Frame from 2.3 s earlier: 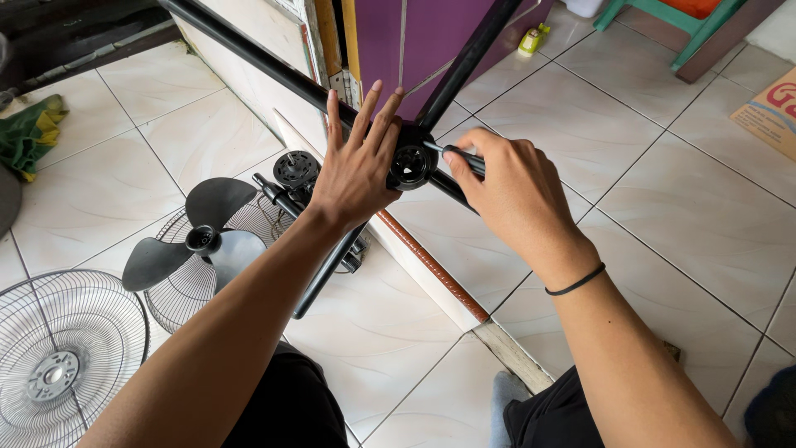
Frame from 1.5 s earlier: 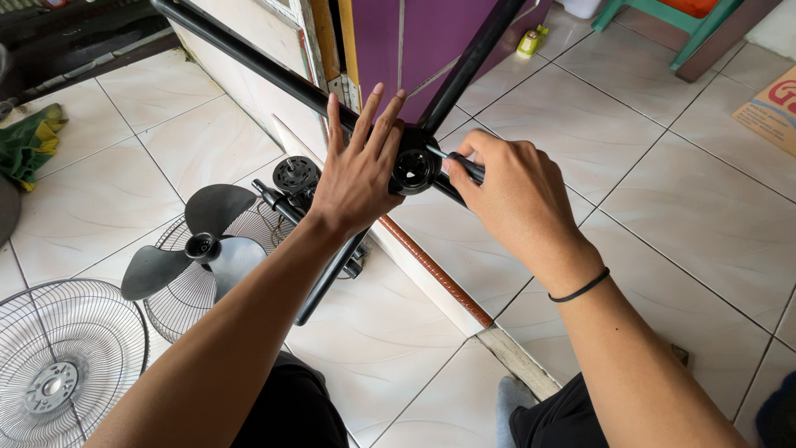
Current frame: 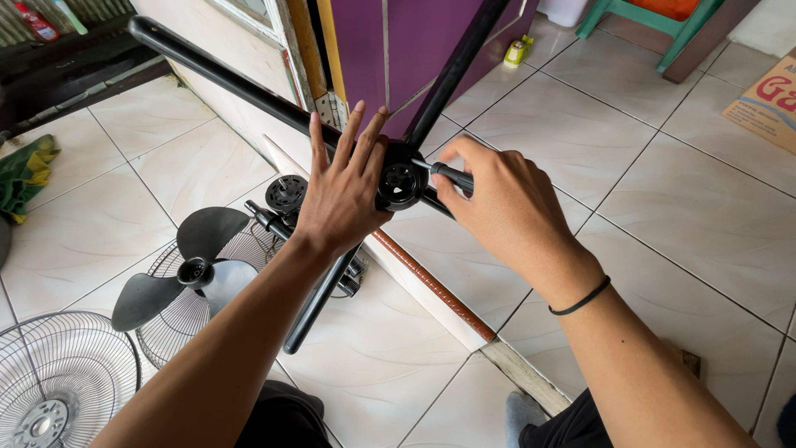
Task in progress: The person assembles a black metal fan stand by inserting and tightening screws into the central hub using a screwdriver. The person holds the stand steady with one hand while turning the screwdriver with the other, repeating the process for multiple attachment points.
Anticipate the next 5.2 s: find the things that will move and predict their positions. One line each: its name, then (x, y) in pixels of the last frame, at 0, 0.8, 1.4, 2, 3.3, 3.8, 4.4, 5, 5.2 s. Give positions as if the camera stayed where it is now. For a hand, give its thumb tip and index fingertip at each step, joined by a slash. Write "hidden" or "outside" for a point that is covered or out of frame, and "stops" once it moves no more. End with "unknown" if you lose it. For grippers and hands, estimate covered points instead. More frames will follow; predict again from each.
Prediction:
right hand: (434, 178)/(446, 162) (438, 177)/(450, 170) (438, 187)/(443, 167) (442, 179)/(455, 175) (440, 179)/(457, 182) (447, 179)/(460, 177) (451, 182)/(464, 182) (447, 178)/(462, 180) (442, 183)/(454, 175)

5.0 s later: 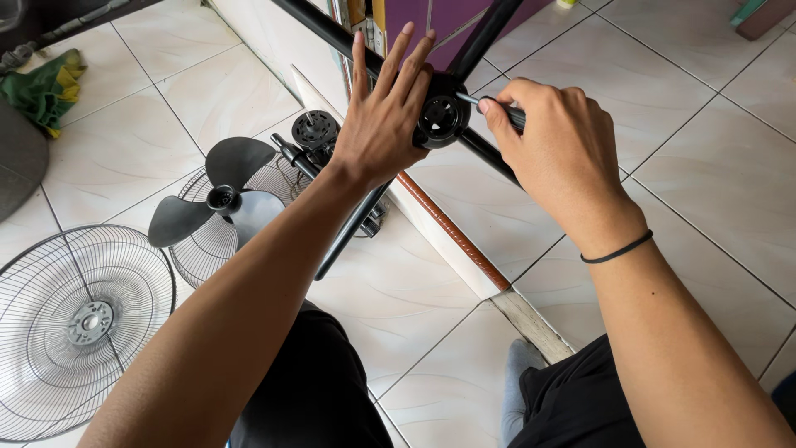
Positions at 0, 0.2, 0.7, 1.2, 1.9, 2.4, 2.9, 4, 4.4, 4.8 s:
right hand: (486, 109)/(501, 113) (481, 111)/(494, 104) (481, 117)/(491, 107) (481, 115)/(497, 111) (486, 116)/(499, 104) (489, 119)/(500, 101) (486, 113)/(502, 119) (485, 118)/(493, 108) (485, 112)/(498, 111) (476, 123)/(489, 104)

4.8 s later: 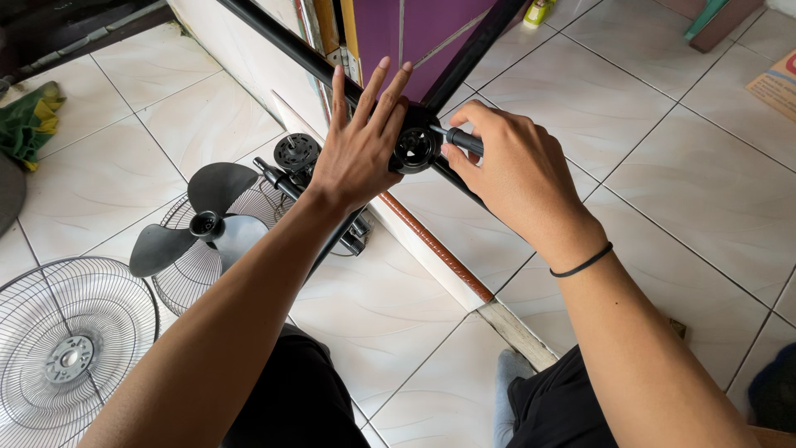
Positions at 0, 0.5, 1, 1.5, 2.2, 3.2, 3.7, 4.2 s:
right hand: (445, 148)/(456, 130) (455, 145)/(460, 133) (453, 143)/(465, 130) (452, 137)/(463, 130) (459, 155)/(469, 127) (461, 141)/(467, 137) (457, 148)/(463, 140) (456, 146)/(477, 154)

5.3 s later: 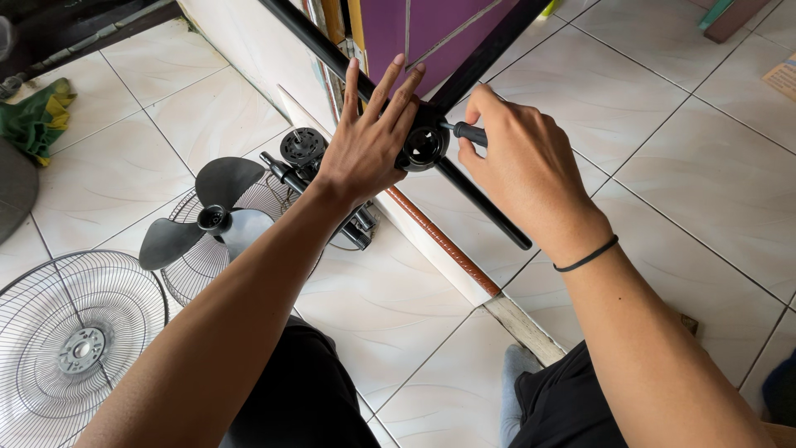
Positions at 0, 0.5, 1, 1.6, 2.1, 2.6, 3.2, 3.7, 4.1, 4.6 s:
black cross-shaped fan stand base: (420, 138) (420, 140) (416, 139) (417, 135) (417, 132) (417, 132) (419, 132) (416, 132) (419, 133) (443, 134)
black-handled screwdriver: (468, 132) (473, 133) (463, 135) (473, 133) (468, 132) (472, 132) (471, 130) (466, 129) (473, 129) (501, 134)
left hand: (399, 174)/(411, 100) (399, 171)/(410, 100) (396, 172)/(410, 101) (396, 169)/(404, 96) (399, 170)/(403, 88) (398, 167)/(404, 90) (397, 165)/(404, 92) (396, 167)/(402, 92) (399, 166)/(406, 95) (421, 168)/(432, 91)
right hand: (461, 137)/(479, 128) (456, 130)/(483, 142) (454, 140)/(462, 127) (458, 133)/(474, 136) (457, 140)/(470, 128) (463, 134)/(478, 138) (462, 134)/(473, 133) (457, 134)/(470, 129) (459, 123)/(470, 115) (494, 142)/(510, 134)

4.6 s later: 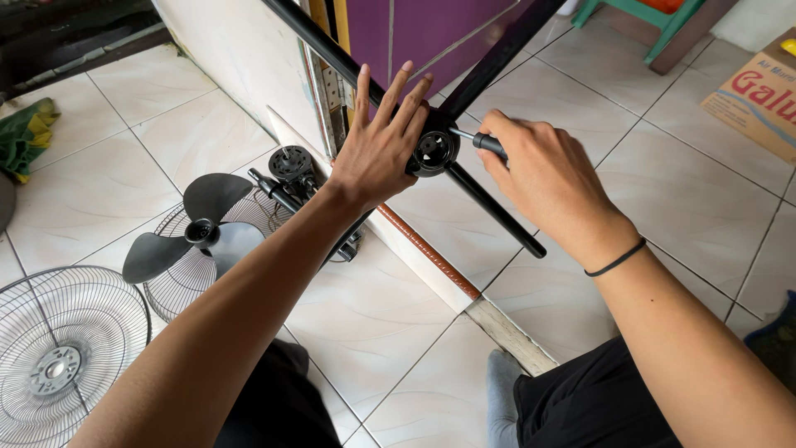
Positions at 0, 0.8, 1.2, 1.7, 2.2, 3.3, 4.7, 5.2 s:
black cross-shaped fan stand base: (430, 144) (458, 186) (462, 186) (462, 188) (458, 189) (457, 197) (463, 197) (464, 201)
black-handled screwdriver: (486, 143) (502, 181) (507, 185) (505, 181) (493, 182) (481, 184) stops
left hand: (410, 177)/(420, 105) (441, 219)/(442, 153) (447, 222)/(444, 155) (446, 219)/(451, 157) (445, 223)/(445, 158) (445, 227)/(445, 167) (450, 227)/(449, 167) (452, 234)/(452, 174)
right hand: (479, 151)/(494, 144) (499, 189)/(519, 186) (502, 197)/(512, 178) (498, 184)/(524, 198) (504, 188)/(500, 179) (515, 202)/(511, 192) (486, 189)/(508, 200) (511, 203)/(510, 205)

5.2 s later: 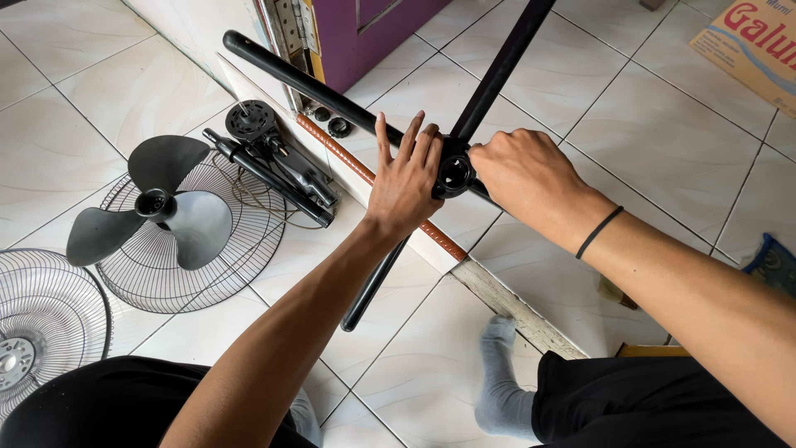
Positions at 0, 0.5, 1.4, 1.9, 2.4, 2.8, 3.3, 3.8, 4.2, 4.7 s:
black-handled screwdriver: (473, 149) (481, 152) (470, 126) (464, 133) (469, 143) (469, 144) (470, 145) (458, 131) hidden hidden
left hand: (436, 203)/(434, 138) (441, 201)/(440, 137) (458, 196)/(445, 129) (456, 199)/(446, 135) (459, 205)/(454, 151) (455, 209)/(455, 148) (462, 208)/(453, 151) (450, 202)/(433, 147) (418, 181)/(398, 158) (399, 178)/(381, 159)
right hand: (500, 167)/(499, 170) (483, 162)/(503, 166) (470, 192)/(465, 125) (466, 187)/(466, 132) (463, 189)/(472, 143) (461, 189)/(470, 146) (461, 179)/(471, 145) (458, 127)/(456, 138) (393, 279)/(393, 270) (381, 281)/(373, 272)

